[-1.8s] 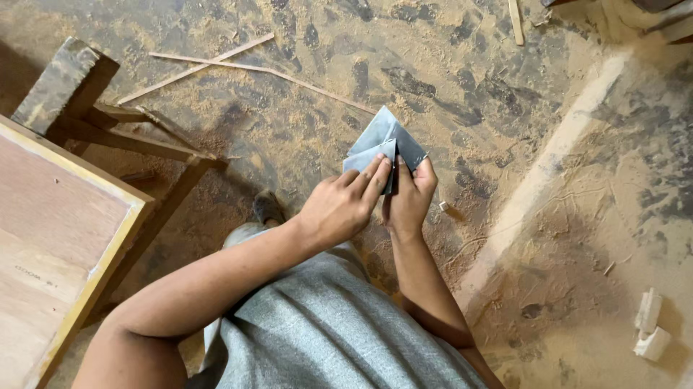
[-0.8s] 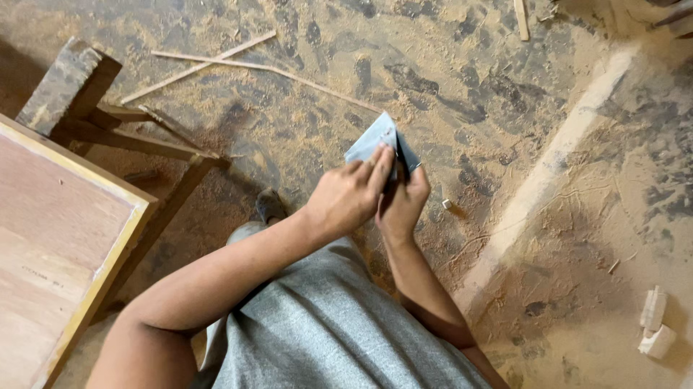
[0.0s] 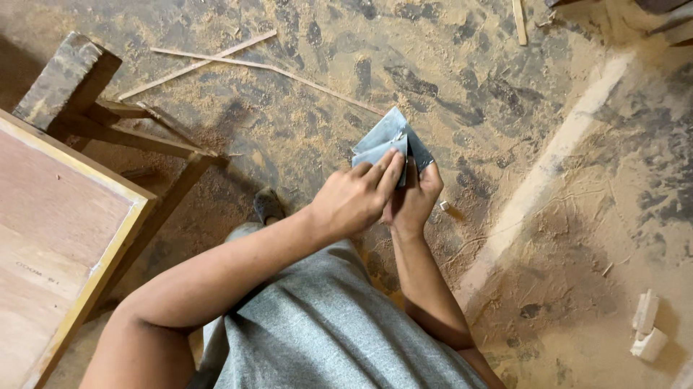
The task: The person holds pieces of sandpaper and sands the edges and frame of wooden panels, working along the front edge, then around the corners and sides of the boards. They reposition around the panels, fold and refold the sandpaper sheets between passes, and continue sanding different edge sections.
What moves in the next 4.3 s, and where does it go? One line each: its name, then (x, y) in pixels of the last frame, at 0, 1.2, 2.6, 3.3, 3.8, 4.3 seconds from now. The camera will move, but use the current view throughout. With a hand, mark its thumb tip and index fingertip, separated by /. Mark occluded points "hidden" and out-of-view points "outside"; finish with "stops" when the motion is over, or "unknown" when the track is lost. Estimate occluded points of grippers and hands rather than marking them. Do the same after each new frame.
flat metal scraper blade: (381, 157) (387, 183) (335, 146) (367, 189) (368, 166) (373, 182)
flat metal scraper blade: (398, 135) (415, 142) (336, 176) (417, 160) (359, 213) (418, 188)
left hand: (373, 191)/(394, 146) (381, 215)/(400, 178) (333, 154)/(340, 163) (351, 171)/(356, 169) (350, 151)/(349, 147) (360, 166)/(354, 150)
right hand: (409, 157)/(402, 155) (432, 161)/(422, 161) (352, 213)/(349, 195) (421, 133)/(404, 152) (381, 179)/(366, 181) (414, 160)/(387, 153)

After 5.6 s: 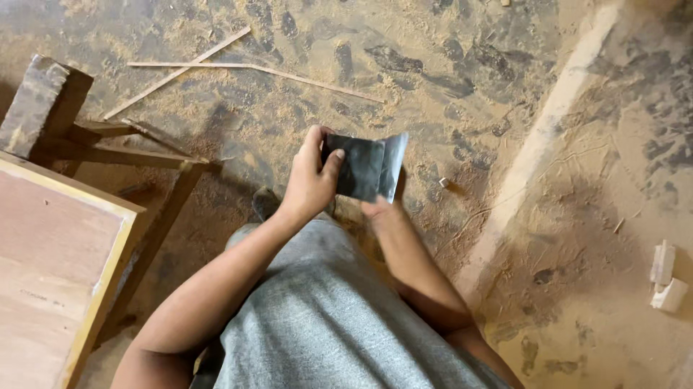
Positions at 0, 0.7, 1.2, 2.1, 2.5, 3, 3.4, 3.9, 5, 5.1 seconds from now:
flat metal scraper blade: (354, 166) (341, 173) (303, 128) (355, 184) (370, 165) (358, 167) (336, 120) (318, 120) (354, 169) (349, 157)
flat metal scraper blade: (393, 166) (399, 169) (376, 192) (365, 144) (368, 131) (364, 125) (355, 148) (386, 144) (387, 157) (379, 184)
left hand: (335, 154)/(329, 139) (326, 155)/(319, 141) (287, 115)/(283, 108) (348, 194)/(367, 160) (367, 199)/(384, 161) (348, 192)/(371, 159) (326, 129)/(326, 93) (300, 127)/(307, 123) (339, 146)/(344, 145) (332, 137)/(334, 137)
right hand: (384, 156)/(368, 152) (411, 128)/(409, 144) (388, 156)/(395, 167) (401, 149)/(392, 150) (395, 145)/(383, 156) (398, 143)/(385, 149) (379, 147)/(369, 151) (398, 145)/(404, 139) (394, 140)/(383, 140) (376, 163)/(372, 166)

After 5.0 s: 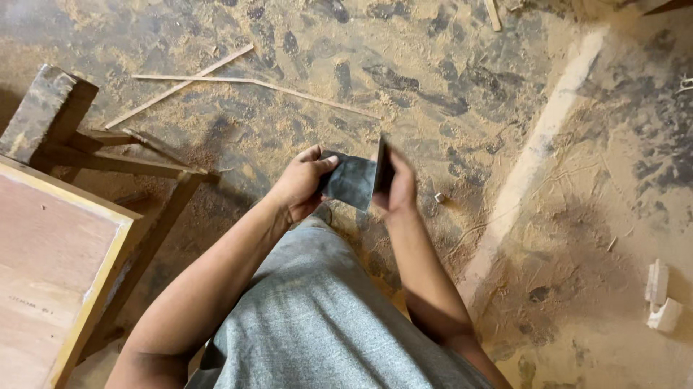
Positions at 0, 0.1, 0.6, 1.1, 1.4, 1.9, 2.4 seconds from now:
flat metal scraper blade: (349, 179) (345, 168) (333, 142) (298, 152) (298, 87) (222, 12) outside
flat metal scraper blade: (381, 169) (373, 194) (374, 199) (371, 153) (345, 132) outside outside
left hand: (334, 157)/(339, 156) (328, 148)/(330, 149) (320, 121)/(313, 112) (304, 143)/(293, 131) (278, 85)/(279, 72) (201, 17)/(216, 21) outside
right hand: (389, 153)/(378, 152) (370, 174)/(367, 177) (375, 183)/(384, 182) (385, 150)/(384, 141) (344, 121)/(347, 114) outside outside

